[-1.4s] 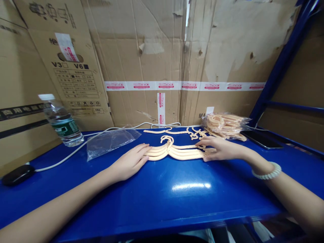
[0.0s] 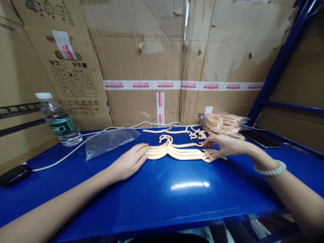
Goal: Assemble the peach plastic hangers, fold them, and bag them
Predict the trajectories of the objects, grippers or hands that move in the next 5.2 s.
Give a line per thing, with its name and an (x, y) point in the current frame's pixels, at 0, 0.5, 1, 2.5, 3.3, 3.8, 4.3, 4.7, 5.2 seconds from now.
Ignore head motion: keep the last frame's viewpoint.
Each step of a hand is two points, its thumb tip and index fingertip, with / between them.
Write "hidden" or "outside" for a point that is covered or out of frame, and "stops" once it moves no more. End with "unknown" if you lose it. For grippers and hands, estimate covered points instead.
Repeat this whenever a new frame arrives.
left hand: (147, 155)/(151, 149) (147, 155)/(151, 148) (147, 155)/(151, 149) (147, 155)/(151, 148) (144, 149)/(148, 144) (149, 136)/(153, 134) (156, 135)/(156, 132) (153, 129)/(154, 129) (145, 144)/(148, 143)
right hand: (208, 161)/(204, 149) (213, 160)/(208, 153) (209, 154)/(210, 154) (214, 150)/(211, 145) (205, 132)/(203, 127) (196, 133)/(190, 134) (191, 134)/(190, 138) (193, 133)/(189, 134) (188, 134)/(187, 137)

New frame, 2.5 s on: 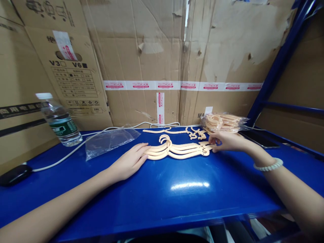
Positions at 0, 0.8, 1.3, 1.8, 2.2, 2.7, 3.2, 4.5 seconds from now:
peach plastic hanger: (166, 131) (166, 131) (166, 131) (167, 130) (167, 127) (163, 134) (168, 146) (164, 145)
peach hanger extension arm: hidden hidden hidden hidden hidden (191, 132) (200, 128) (208, 130)
left hand: (147, 155)/(151, 148) (144, 149)/(149, 144) (149, 137)/(153, 134) (156, 135)/(156, 132) (153, 129)/(154, 129) (146, 144)/(148, 143) (149, 161)/(156, 157) (147, 156)/(153, 151)
right hand: (214, 150)/(211, 145) (204, 132)/(203, 128) (196, 133)/(190, 134) (191, 134)/(190, 138) (193, 133)/(188, 134) (188, 134)/(187, 137) (198, 123)/(197, 124) (194, 141)/(197, 140)

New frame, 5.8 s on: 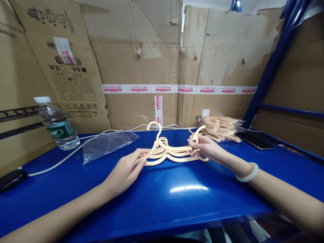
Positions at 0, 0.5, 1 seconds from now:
peach plastic hanger: (158, 143) (165, 154) (167, 160)
peach hanger extension arm: (197, 134) (206, 147) (210, 160)
left hand: (147, 159)/(152, 152) (146, 163)/(146, 164) (146, 167)/(145, 171)
right hand: (188, 144)/(190, 145) (207, 145)/(204, 142) (210, 159)/(210, 157)

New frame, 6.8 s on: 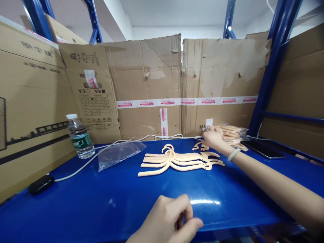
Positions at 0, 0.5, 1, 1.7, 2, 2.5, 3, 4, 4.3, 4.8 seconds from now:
peach plastic hanger: (170, 164) (170, 164) (170, 163) (171, 155) (171, 154) (174, 155) (180, 152) (180, 159) (180, 158) (180, 143)
peach plastic hanger: (170, 160) (170, 160) (169, 159) (170, 150) (168, 149) stops
stack of peach plastic hangers: (170, 155) (170, 155) (170, 155) (170, 147) stops
peach hanger extension arm: (212, 164) (212, 163) (213, 161) (209, 154) (211, 154) hidden hidden hidden hidden hidden
peach hanger extension arm: (199, 144) (164, 149) (135, 147) (143, 153) (140, 151) (134, 153) (138, 153) (137, 154) (135, 154) (133, 153)
left hand: (198, 223)/(189, 228) (177, 166)/(174, 166) (153, 151)/(149, 152) (160, 158)/(156, 161) (156, 158)/(152, 160) (148, 157)/(145, 158) (148, 159)/(144, 159) (149, 163)/(143, 164) (149, 162)/(142, 164) (152, 164)/(150, 166)
right hand: (203, 138)/(205, 139) (176, 149)/(180, 158) (174, 171)/(173, 153) (175, 158)/(176, 147) (184, 158)/(183, 155) (188, 162)/(189, 163) (191, 156)/(190, 156) (190, 162)/(188, 162) (188, 164)/(188, 165) (190, 156)/(187, 153)

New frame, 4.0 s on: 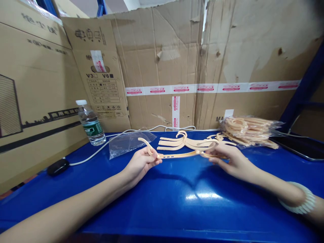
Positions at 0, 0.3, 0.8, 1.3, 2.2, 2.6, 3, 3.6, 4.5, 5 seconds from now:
peach plastic hanger: (197, 153) (197, 152) (197, 134) (193, 157) (190, 150) (190, 152) (190, 152) (190, 152) (190, 152) (192, 152)
peach hanger extension arm: (147, 144) (145, 144) (144, 143) (147, 164) (144, 163) (146, 161) stops
peach hanger extension arm: hidden hidden hidden hidden hidden hidden (211, 135) (203, 132) stops
left hand: (162, 155)/(155, 155) (162, 154)/(154, 155) (166, 156)/(163, 158) (180, 199)/(190, 181) (180, 191)/(183, 174) (177, 149)/(177, 137) (179, 146)/(176, 136) (179, 145)/(176, 135) (164, 139)/(166, 138) (162, 150)/(166, 145)
right hand: (210, 157)/(206, 157) (208, 159)/(207, 160) (212, 151)/(206, 146) (210, 165)/(207, 167) (201, 160)/(196, 145) (219, 132)/(211, 132) (219, 138)/(205, 134) (204, 132)/(198, 130) (219, 156)/(214, 151) (228, 158)/(228, 161)

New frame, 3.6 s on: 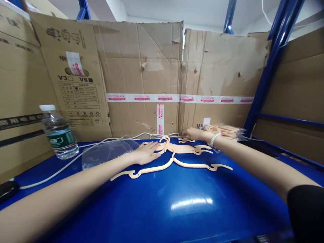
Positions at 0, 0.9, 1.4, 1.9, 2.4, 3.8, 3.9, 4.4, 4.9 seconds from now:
peach plastic hanger: (173, 159) (173, 159) (176, 160) (180, 161) (179, 165) (174, 163) stops
peach hanger extension arm: (127, 173) (127, 173) (129, 173) (135, 171) (131, 172) (126, 173) stops
peach hanger extension arm: (186, 140) (186, 140) (186, 140) (186, 140) (186, 140) (184, 139) (184, 139) (184, 138) (165, 158)
left hand: (163, 154)/(161, 144) (147, 149)/(150, 148) (146, 160)/(150, 155) (138, 175)/(139, 172) (126, 174)/(125, 173) (173, 214)/(182, 214) (173, 215)/(183, 214) (173, 211)/(183, 214) (173, 174)/(173, 169)
right hand: (187, 139)/(182, 138) (199, 162)/(195, 157) (206, 164)/(207, 167) (211, 169)/(212, 170) (218, 172)/(215, 166) (180, 140)/(183, 138) (180, 140)/(182, 138) (181, 135)/(183, 135) (171, 161)/(177, 158)

